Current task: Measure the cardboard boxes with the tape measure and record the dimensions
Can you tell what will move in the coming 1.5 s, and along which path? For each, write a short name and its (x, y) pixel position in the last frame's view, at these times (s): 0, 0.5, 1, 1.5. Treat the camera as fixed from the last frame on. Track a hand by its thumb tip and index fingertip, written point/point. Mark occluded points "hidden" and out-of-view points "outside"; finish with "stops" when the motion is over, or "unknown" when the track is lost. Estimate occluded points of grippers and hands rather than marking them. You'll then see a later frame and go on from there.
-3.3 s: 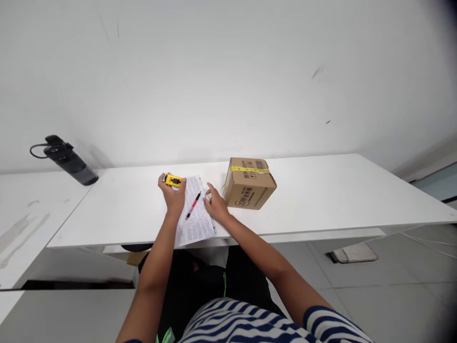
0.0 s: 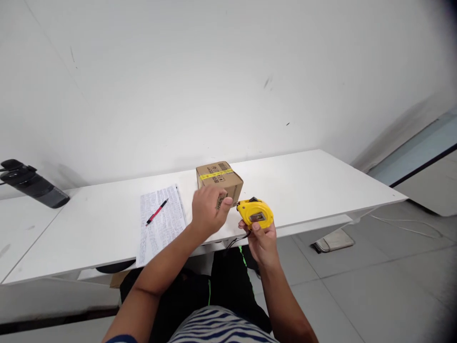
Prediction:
yellow tape measure: (256, 213) (249, 230) (245, 244) (230, 218)
left hand: (231, 196)/(226, 197) (252, 212)/(234, 223) (215, 148)/(210, 155) (220, 161)/(210, 164)
right hand: (252, 220)/(255, 211) (231, 235)/(243, 214) (235, 253)/(261, 229) (219, 225)/(232, 201)

